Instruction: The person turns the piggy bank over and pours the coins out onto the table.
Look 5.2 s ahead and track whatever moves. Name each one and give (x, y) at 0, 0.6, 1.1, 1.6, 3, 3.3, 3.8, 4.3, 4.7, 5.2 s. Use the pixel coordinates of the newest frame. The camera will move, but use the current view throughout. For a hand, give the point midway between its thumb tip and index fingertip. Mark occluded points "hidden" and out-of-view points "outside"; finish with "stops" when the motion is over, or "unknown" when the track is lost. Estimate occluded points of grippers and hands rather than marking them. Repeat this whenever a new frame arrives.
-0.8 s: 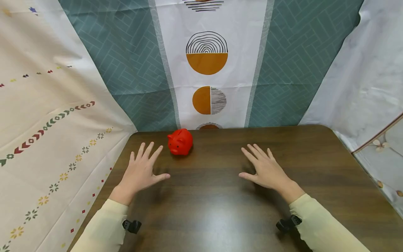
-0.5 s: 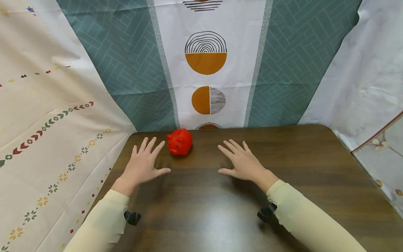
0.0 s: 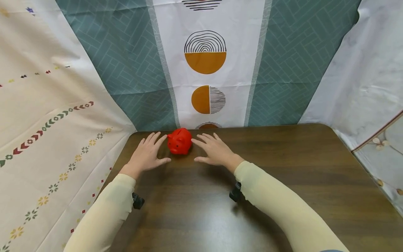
red piggy bank: (180, 141) (180, 141) (180, 142) (182, 144) (208, 155) (215, 156) (219, 157) (220, 157) (220, 156) (223, 154)
left hand: (166, 148) (174, 144) (176, 145) (179, 147) (207, 157) (215, 159) (219, 160) (218, 158) (216, 158) (220, 156)
right hand: (191, 151) (181, 146) (180, 147) (182, 147) (209, 159) (215, 160) (220, 160) (219, 161) (219, 161) (225, 153)

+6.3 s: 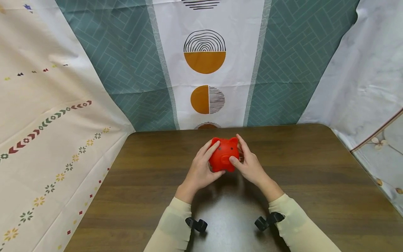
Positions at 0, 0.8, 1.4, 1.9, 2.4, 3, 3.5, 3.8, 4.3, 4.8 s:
right hand: (231, 146) (224, 153) (225, 156) (224, 157) (224, 153) (226, 149) (226, 147) (226, 146) (227, 147) (227, 156)

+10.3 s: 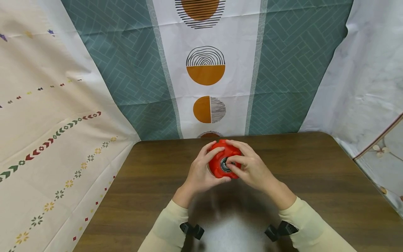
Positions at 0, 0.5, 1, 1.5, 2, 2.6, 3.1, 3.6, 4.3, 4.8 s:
left hand: (226, 163) (227, 164) (226, 164) (226, 164) (225, 162) (222, 160) (221, 158) stops

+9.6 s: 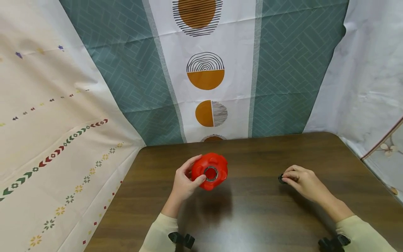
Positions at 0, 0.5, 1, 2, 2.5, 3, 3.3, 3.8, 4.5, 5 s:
red piggy bank: (210, 171) (210, 172) (211, 171) (211, 170) (221, 164) (229, 161) (228, 162) (225, 162) (227, 164) (226, 166)
left hand: (201, 166) (202, 166) (202, 166) (203, 165) (212, 160) (217, 161) (218, 160) (216, 159) (219, 160) (218, 162)
right hand: (282, 181) (286, 178) (286, 177) (283, 170) (235, 162) (233, 157) (231, 160) (229, 160) (231, 157) (230, 160)

